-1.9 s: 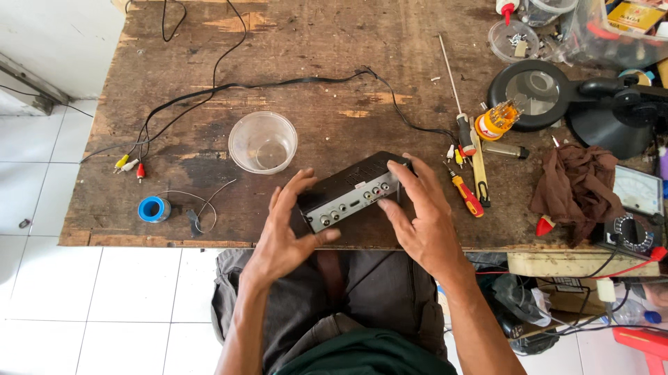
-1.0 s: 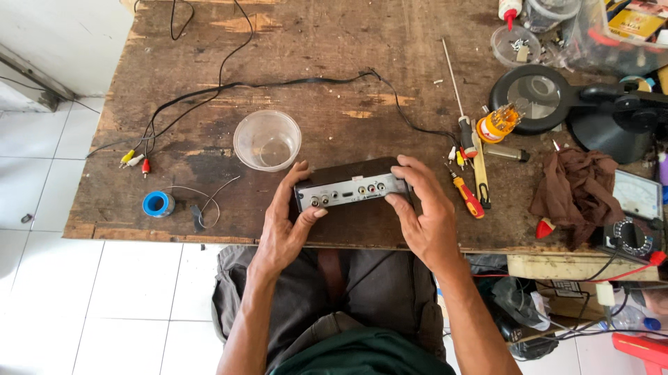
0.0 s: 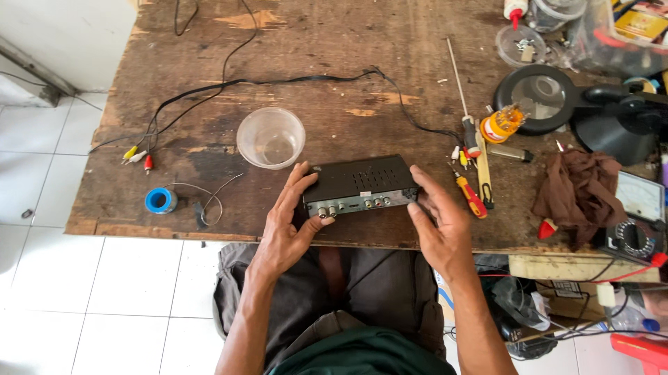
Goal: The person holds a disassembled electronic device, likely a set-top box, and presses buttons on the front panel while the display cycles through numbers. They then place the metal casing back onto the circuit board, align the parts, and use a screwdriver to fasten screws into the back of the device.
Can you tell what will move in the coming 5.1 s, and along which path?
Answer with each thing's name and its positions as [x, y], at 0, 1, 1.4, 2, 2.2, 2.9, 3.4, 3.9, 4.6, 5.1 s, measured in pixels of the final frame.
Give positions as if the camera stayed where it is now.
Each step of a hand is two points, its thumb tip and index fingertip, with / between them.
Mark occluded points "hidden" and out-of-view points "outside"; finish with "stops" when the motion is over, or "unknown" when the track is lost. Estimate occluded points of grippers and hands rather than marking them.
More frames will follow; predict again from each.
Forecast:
black set-top box: [360, 187] [369, 181] [363, 184] [365, 199] [364, 200] [371, 201] [367, 205] [391, 217] [382, 233] [378, 236]
left hand: [332, 217]/[317, 176] [342, 220]/[313, 166] [332, 232]/[309, 162] [333, 236]/[319, 163] [347, 230]/[326, 160] [379, 248]/[376, 176] [350, 222]/[340, 181] [376, 264]/[381, 180] [381, 280]/[379, 186] [347, 229]/[366, 183]
right hand: [412, 207]/[414, 175] [408, 213]/[427, 169] [412, 207]/[416, 181] [399, 235]/[407, 164] [405, 241]/[410, 164] [404, 238]/[413, 172] [413, 231]/[413, 174] [395, 261]/[436, 179] [384, 289]/[413, 188] [395, 265]/[400, 228]

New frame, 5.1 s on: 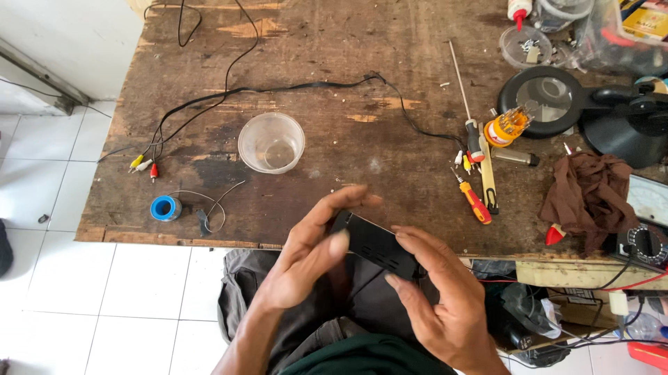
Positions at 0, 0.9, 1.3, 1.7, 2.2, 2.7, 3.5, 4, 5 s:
black set-top box: [376, 246] [364, 240] [369, 243] [365, 245] [347, 241] [362, 239] [386, 216] [377, 251] [385, 250]
left hand: [342, 239]/[363, 191] [366, 275]/[361, 251] [358, 269]/[361, 252] [344, 243]/[348, 235] [331, 216]/[335, 216] [328, 201]/[344, 210] [362, 244]/[344, 201] [328, 229]/[333, 207] [362, 256]/[375, 215]
right hand: [394, 274]/[398, 236] [375, 300]/[391, 276] [374, 292]/[386, 245] [374, 294]/[385, 244] [341, 279]/[366, 227] [358, 263]/[381, 217] [439, 205]/[422, 202] [420, 235]/[423, 208] [397, 272]/[410, 230]

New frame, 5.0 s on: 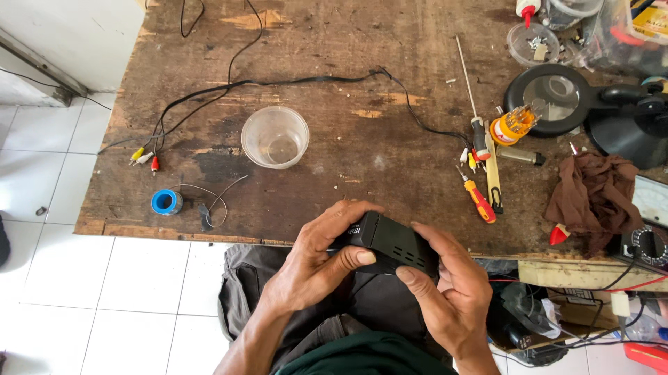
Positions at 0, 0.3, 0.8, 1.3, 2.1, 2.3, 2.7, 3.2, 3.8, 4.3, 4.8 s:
black set-top box: [391, 247] [390, 251] [390, 249] [389, 222] [373, 242] [373, 246] [377, 236] [390, 238] [398, 245] [395, 225] [388, 244]
left hand: [371, 253]/[382, 211] [356, 250]/[383, 215] [379, 256]/[377, 210] [372, 212]/[375, 167] [370, 193]/[385, 195] [369, 189]/[377, 204] [352, 175]/[381, 195] [371, 184]/[393, 206] [389, 208]/[397, 170] [336, 226]/[337, 197] [407, 337]/[361, 181]
right hand: [403, 270]/[417, 228] [399, 273]/[413, 232] [411, 293]/[425, 218] [428, 257]/[419, 220] [376, 284]/[391, 227] [386, 281]/[387, 227] [377, 282]/[400, 228] [399, 270]/[415, 225] [453, 213]/[444, 188] [440, 211]/[445, 185] [428, 210]/[404, 185]

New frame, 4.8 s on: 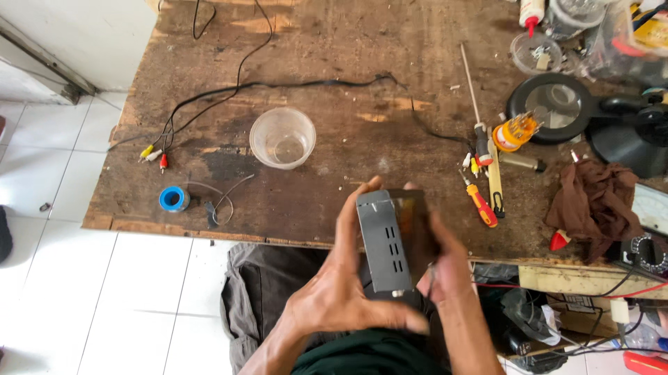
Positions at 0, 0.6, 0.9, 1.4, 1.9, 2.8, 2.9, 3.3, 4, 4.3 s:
black set-top box: [392, 243] [400, 254] [398, 254] [386, 230] [369, 216] [354, 214] [339, 204] [339, 206] [366, 209] [361, 210]
yellow utility knife: [495, 177] [495, 177] [495, 177] [495, 177] [495, 177] [495, 177] [495, 177] [503, 174] [482, 154] [482, 154]
left hand: [412, 329]/[368, 179] [413, 304]/[386, 200] [410, 311]/[387, 204] [403, 275]/[368, 189] [330, 197]/[320, 182] [310, 201]/[294, 162] [303, 209]/[278, 157] [275, 202]/[275, 169] [307, 207]/[308, 178] [302, 208]/[308, 176]
right hand: [432, 211]/[408, 187] [395, 302]/[407, 206] [397, 307]/[424, 196] [424, 264]/[400, 204] [397, 255]/[412, 227] [395, 282]/[421, 228] [433, 254]/[438, 226] [475, 220]/[498, 199] [398, 151]/[397, 132] [320, 135]/[329, 136]

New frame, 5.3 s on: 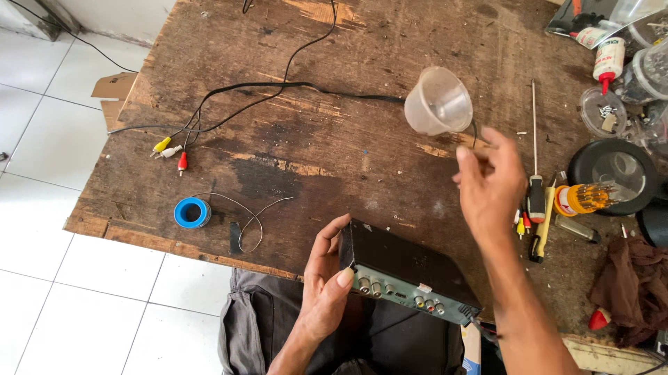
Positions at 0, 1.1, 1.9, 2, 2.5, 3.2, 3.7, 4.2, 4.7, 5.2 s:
black set-top box: [407, 273] [409, 280] [412, 279] [416, 281] [428, 286] [427, 282] [434, 288] [425, 267] [416, 255] [445, 277]
red and yellow screwdriver: [569, 293] [569, 293] [569, 293] [569, 293] [569, 293] [569, 293] [569, 293] [569, 293] [569, 293] [530, 279]
small dark screw: hidden hidden [413, 282] [416, 283] [430, 287] hidden hidden hidden hidden hidden
left hand: [348, 273]/[349, 218] [348, 251]/[353, 217] [399, 278]/[375, 222] [404, 281]/[380, 224] [418, 288]/[389, 226] [455, 318]/[405, 235] [467, 326]/[411, 244] [453, 301]/[407, 227] [391, 243]/[355, 196] [435, 273]/[397, 208]
right hand: [462, 149]/[482, 130] [440, 213]/[432, 210] [425, 286]/[415, 281] [427, 286]/[418, 281] [434, 289]/[430, 289] [483, 324]/[477, 312] [505, 336]/[498, 330] [500, 312]/[492, 309] [489, 251]/[490, 236] [512, 281]/[521, 265]

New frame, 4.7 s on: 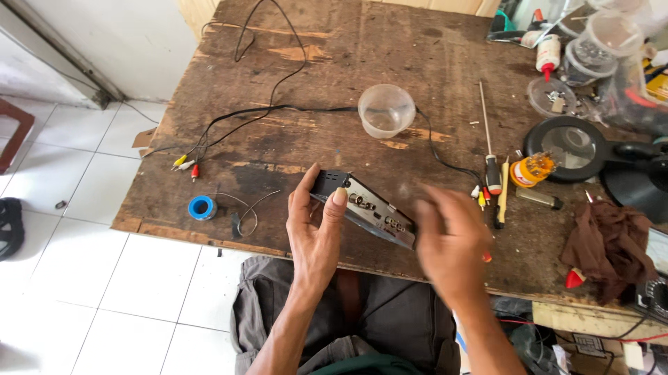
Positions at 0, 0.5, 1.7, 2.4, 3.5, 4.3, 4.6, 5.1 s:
black set-top box: [365, 209] [382, 218] [381, 218] [389, 221] [404, 228] [415, 234] [422, 233] [430, 236]
red and yellow screwdriver: [486, 256] [482, 233] [467, 245] [472, 253] [507, 298] [477, 304] [488, 302] [524, 299]
left hand: [340, 198]/[315, 171] [369, 212]/[341, 171] [396, 236]/[370, 185] [408, 242]/[382, 190] [430, 262]/[414, 206] [440, 248]/[407, 187] [442, 239]/[413, 189] [446, 237]/[419, 190]
right hand: [424, 201]/[422, 188] [474, 242]/[480, 228] [474, 267]/[456, 252] [475, 274]/[474, 261] [478, 297]/[496, 285] [469, 306]/[445, 286] [473, 306]/[454, 277] [494, 298]/[476, 273]

